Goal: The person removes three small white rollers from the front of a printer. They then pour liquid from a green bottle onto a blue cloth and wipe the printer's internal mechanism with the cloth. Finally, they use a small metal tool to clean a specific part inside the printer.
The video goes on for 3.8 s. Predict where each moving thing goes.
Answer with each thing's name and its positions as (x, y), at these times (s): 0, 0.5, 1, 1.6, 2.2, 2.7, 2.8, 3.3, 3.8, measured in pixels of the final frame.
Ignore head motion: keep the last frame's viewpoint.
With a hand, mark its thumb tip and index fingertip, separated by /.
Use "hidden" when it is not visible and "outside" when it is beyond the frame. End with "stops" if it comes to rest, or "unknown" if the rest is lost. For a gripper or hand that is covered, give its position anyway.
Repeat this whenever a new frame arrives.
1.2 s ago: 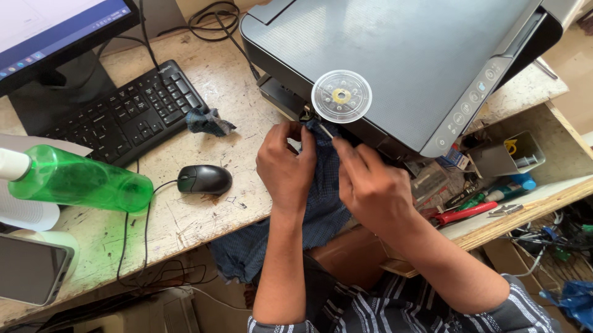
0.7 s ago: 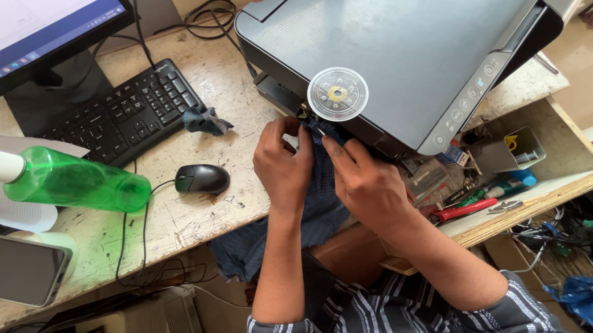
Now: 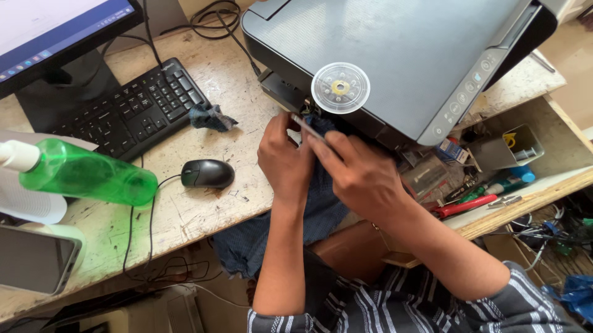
small thin metal tool: (308, 128) (281, 119) (273, 102) (265, 82) (325, 165) (480, 165) (478, 154) hidden hidden
left hand: (306, 120)/(298, 118) (311, 122)/(297, 122) (310, 122)/(301, 121) (310, 120)/(305, 124) (306, 120)/(301, 123) (308, 122)/(302, 126) (307, 123)/(301, 128) (297, 129)/(295, 135) (295, 128)/(292, 135)
right hand: (341, 157)/(314, 133) (311, 132)/(309, 124) (309, 123)/(328, 109) (307, 105)/(305, 92) (353, 188)/(341, 178) (483, 169)/(471, 166) (481, 167)/(480, 168) (467, 177)/(473, 176) (558, 123)/(545, 131)

